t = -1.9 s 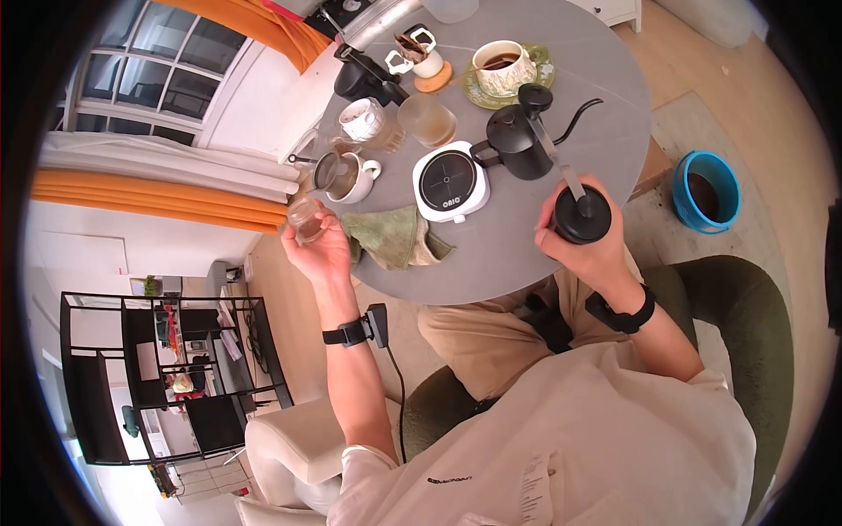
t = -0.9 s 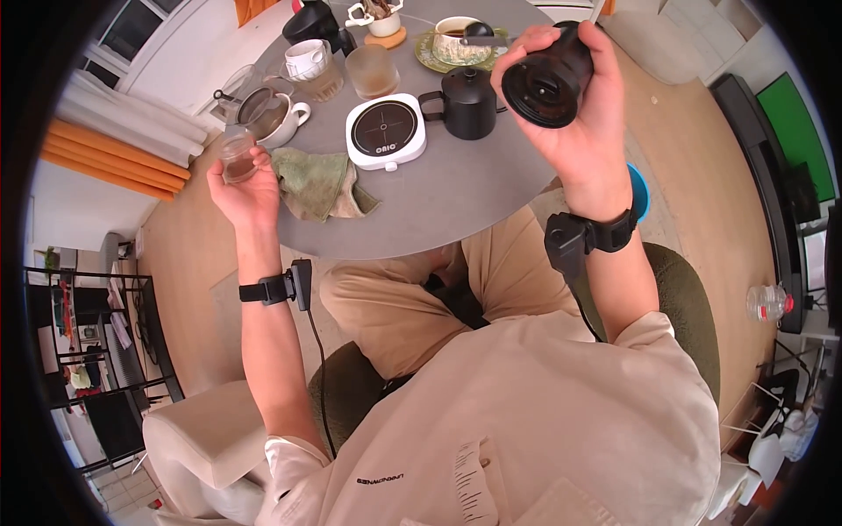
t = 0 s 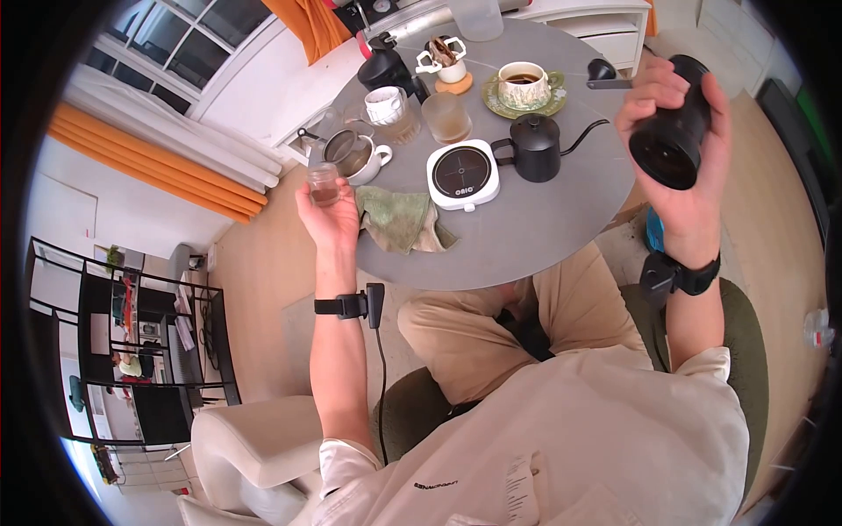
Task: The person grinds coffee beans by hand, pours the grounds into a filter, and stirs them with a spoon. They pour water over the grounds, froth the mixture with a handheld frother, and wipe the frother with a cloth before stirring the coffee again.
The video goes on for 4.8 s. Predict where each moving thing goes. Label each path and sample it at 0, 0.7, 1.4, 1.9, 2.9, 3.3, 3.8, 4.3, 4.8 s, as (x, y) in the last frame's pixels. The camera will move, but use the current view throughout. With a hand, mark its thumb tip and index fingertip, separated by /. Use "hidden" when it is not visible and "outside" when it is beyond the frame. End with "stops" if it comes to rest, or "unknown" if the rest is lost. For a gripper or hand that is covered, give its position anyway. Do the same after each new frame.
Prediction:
black hand coffee grinder: (672, 121) (708, 152) (674, 119) (677, 123) (682, 131) (680, 130) (639, 99) (563, 133) (534, 174)
small glass grounds jar: (322, 183) (323, 164) (325, 165) (322, 165) (322, 163) (323, 164) (357, 166) (519, 226) (482, 252)
left hand: (305, 182)/(318, 172) (309, 152)/(318, 155) (312, 152)/(319, 159) (312, 151)/(319, 158) (314, 147)/(318, 156) (316, 150)/(318, 158) (323, 160)/(367, 141) (467, 201)/(522, 191) (510, 271)/(464, 214)
right hand: (710, 81)/(683, 79) (739, 123)/(719, 116) (706, 82)/(682, 77) (707, 88)/(684, 83) (711, 98)/(689, 93) (706, 96)/(686, 94) (653, 61)/(634, 66) (559, 98)/(537, 86) (522, 151)/(521, 120)

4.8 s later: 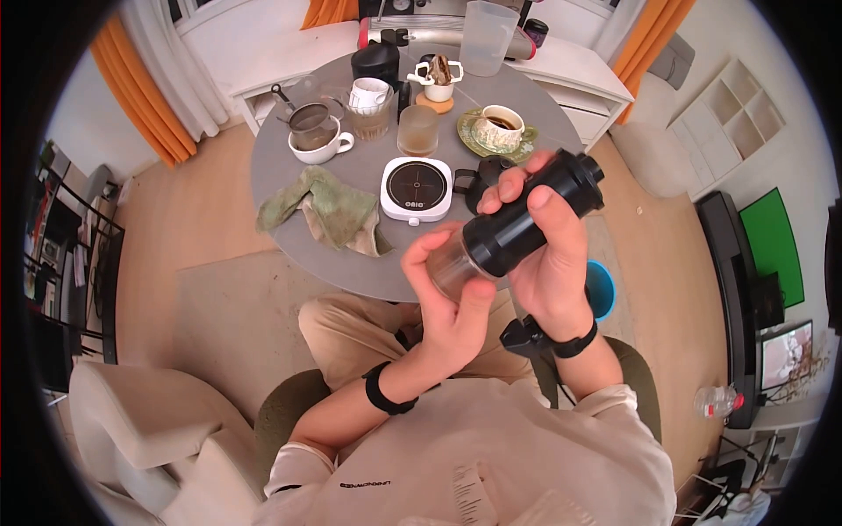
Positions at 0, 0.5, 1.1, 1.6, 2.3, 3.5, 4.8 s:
black hand coffee grinder: (531, 213) (590, 255) (583, 271) (584, 278) (597, 360) (506, 228) (517, 216)
small glass grounds jar: (451, 267) (503, 271) (514, 306) (512, 298) (523, 354) (471, 257) (490, 241)
left hand: (480, 290)/(439, 227) (536, 302)/(483, 219) (545, 329)/(527, 240) (535, 309)/(521, 246) (542, 376)/(549, 329) (576, 435)/(574, 429) (301, 142)/(269, 125)
right hand: (537, 191)/(533, 164) (606, 261)/(615, 207) (558, 308)/(579, 240) (539, 306)/(572, 250) (542, 393)/(559, 350) (477, 232)/(499, 211) (474, 216)/(534, 193)

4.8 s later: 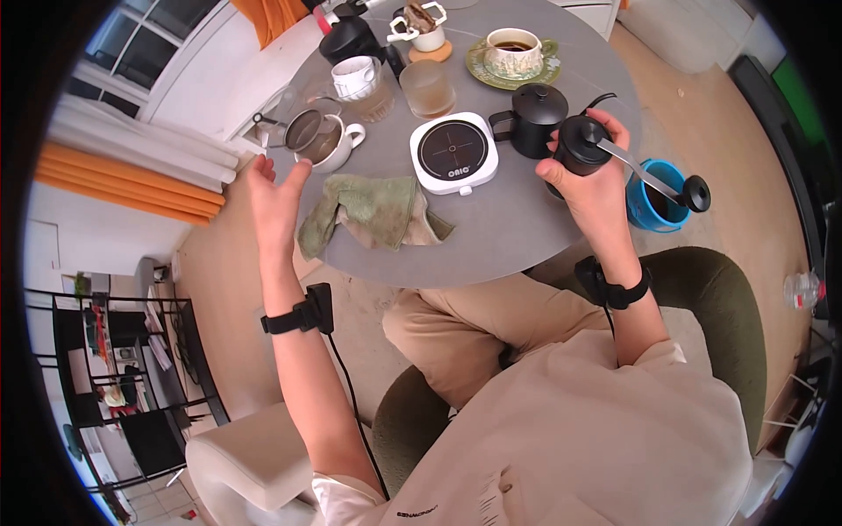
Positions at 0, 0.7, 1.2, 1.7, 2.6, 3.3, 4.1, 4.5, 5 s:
metal mesh filter basket: (313, 134) (310, 131) (288, 128) (289, 136) (287, 141) (303, 129) (296, 125) (299, 130) (295, 119)
thin metal spoon: hidden hidden hidden hidden hidden (320, 142) (288, 132) (273, 128) (268, 115)
left hand: (304, 159)/(265, 158) (331, 126)/(288, 122) (307, 124)/(261, 123) (297, 127)/(261, 130) (312, 141)/(260, 123) (330, 144)/(273, 109) (306, 140)/(310, 115) (256, 116)/(257, 115) (250, 90)/(250, 97)
right hand: (531, 167)/(587, 114) (556, 190)/(594, 139) (579, 233)/(629, 186) (576, 243)/(611, 196) (576, 241)/(595, 202) (337, 143)/(350, 145) (317, 133)/(328, 148) (313, 117)/(324, 132) (312, 100)/(317, 119)

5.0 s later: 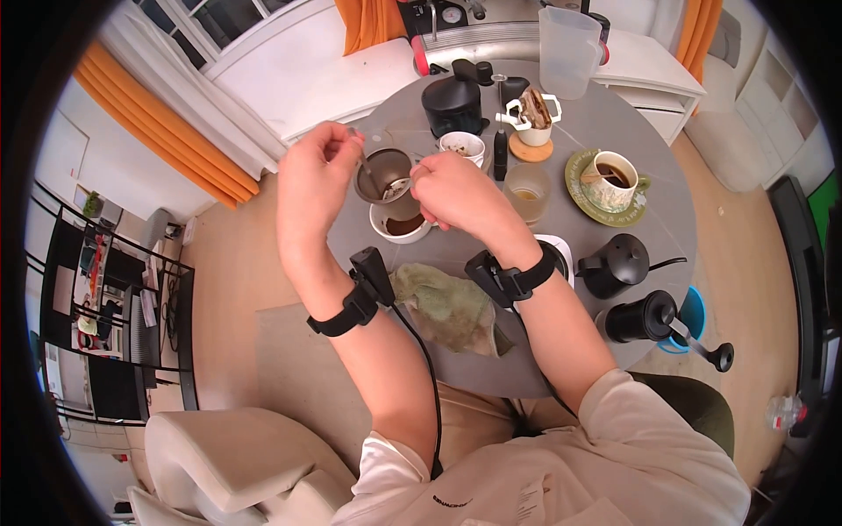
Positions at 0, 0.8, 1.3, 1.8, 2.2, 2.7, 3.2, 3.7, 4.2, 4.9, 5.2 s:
metal mesh filter basket: (389, 181) (384, 181) (383, 183) (380, 186) (381, 186) (383, 185) (381, 189) (383, 189) (383, 195) stops
left hand: (358, 138)/(353, 143) (341, 140)/(336, 149) (355, 133)/(349, 140) (347, 141)/(340, 145) (346, 140)/(340, 143) (345, 144)/(341, 149) (337, 144)/(337, 151) (357, 148)/(351, 151) stops
right hand: (423, 179)/(420, 200) (410, 167)/(413, 193) (405, 167)/(410, 190) (404, 169)/(409, 194) stops

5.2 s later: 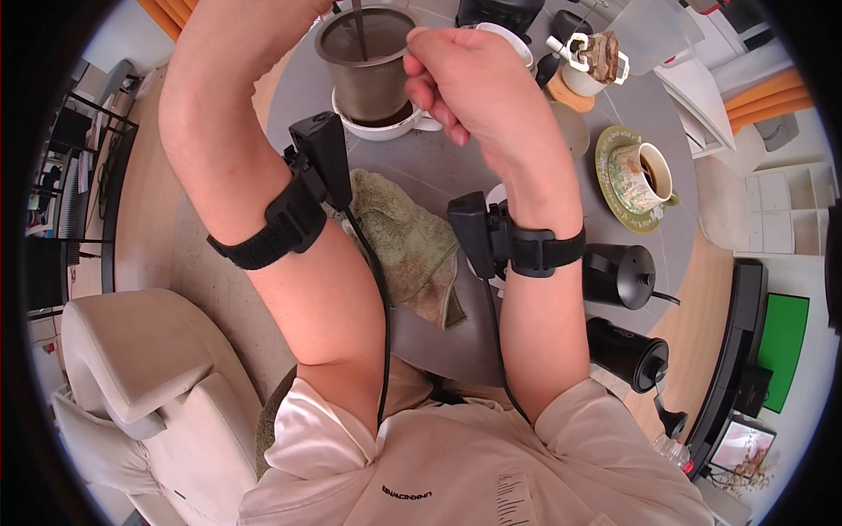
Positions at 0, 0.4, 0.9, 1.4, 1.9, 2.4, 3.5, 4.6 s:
metal mesh filter basket: (367, 60) (369, 63) (371, 62) (372, 57) (374, 51) (382, 42) (370, 53) (379, 49)

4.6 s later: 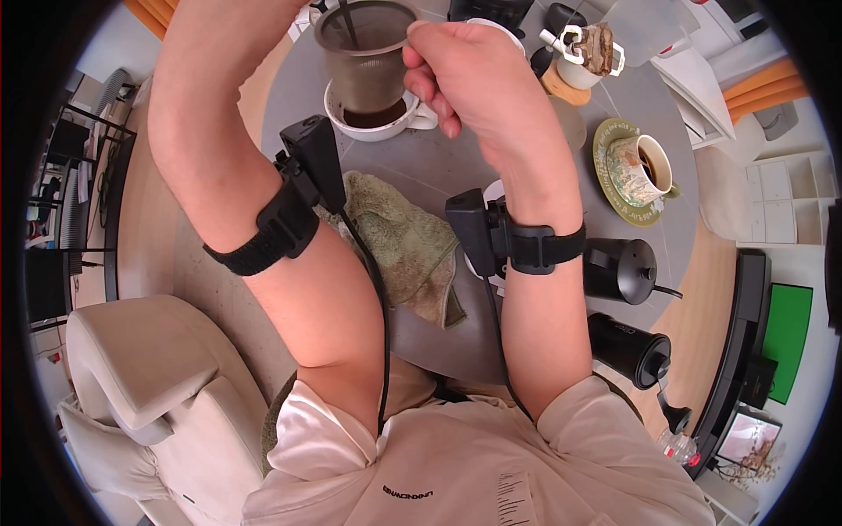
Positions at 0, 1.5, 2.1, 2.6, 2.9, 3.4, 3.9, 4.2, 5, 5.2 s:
metal mesh filter basket: (366, 51) (367, 51) (358, 59) (375, 55) (368, 58) (371, 62) (369, 57) (382, 44) (386, 36) (364, 54)
thin metal spoon: (347, 20) outside outside outside outside outside outside outside outside outside
right hand: (409, 30)/(407, 68) (435, 49)/(427, 83) (432, 73)/(418, 82) (443, 67)/(431, 93) (439, 63)/(429, 90) (447, 63)/(440, 91) (439, 70)/(420, 74) (445, 57)/(436, 87) (433, 41)/(414, 77) (429, 46)/(411, 80)

